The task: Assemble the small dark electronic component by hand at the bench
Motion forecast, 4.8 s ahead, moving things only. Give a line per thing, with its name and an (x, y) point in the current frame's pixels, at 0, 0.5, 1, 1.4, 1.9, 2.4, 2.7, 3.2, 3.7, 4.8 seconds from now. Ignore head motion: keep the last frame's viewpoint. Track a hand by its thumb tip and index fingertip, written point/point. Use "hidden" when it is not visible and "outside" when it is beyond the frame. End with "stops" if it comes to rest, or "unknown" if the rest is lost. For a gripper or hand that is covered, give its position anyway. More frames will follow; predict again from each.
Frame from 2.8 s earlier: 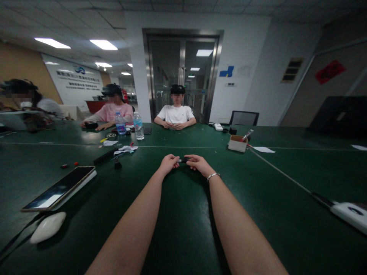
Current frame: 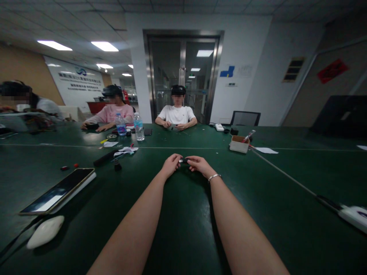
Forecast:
right hand: (187, 162)/(185, 159) (187, 162)/(185, 159) (187, 158)/(188, 163) (188, 157)/(187, 163) (189, 162)/(189, 152) (189, 162)/(190, 152) (188, 161)/(189, 152) (189, 159)/(188, 156) (190, 161)/(189, 159) (190, 160)/(190, 159)

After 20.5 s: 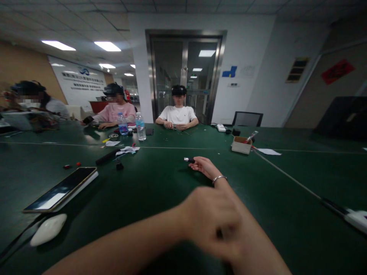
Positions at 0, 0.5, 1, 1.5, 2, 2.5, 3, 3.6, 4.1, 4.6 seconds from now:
right hand: (194, 159)/(194, 160) (192, 160)/(191, 160) (191, 159)/(191, 161) (191, 160)/(191, 161) (191, 160)/(190, 161) (191, 168)/(189, 160) (192, 166)/(191, 160) (192, 165)/(191, 160) stops

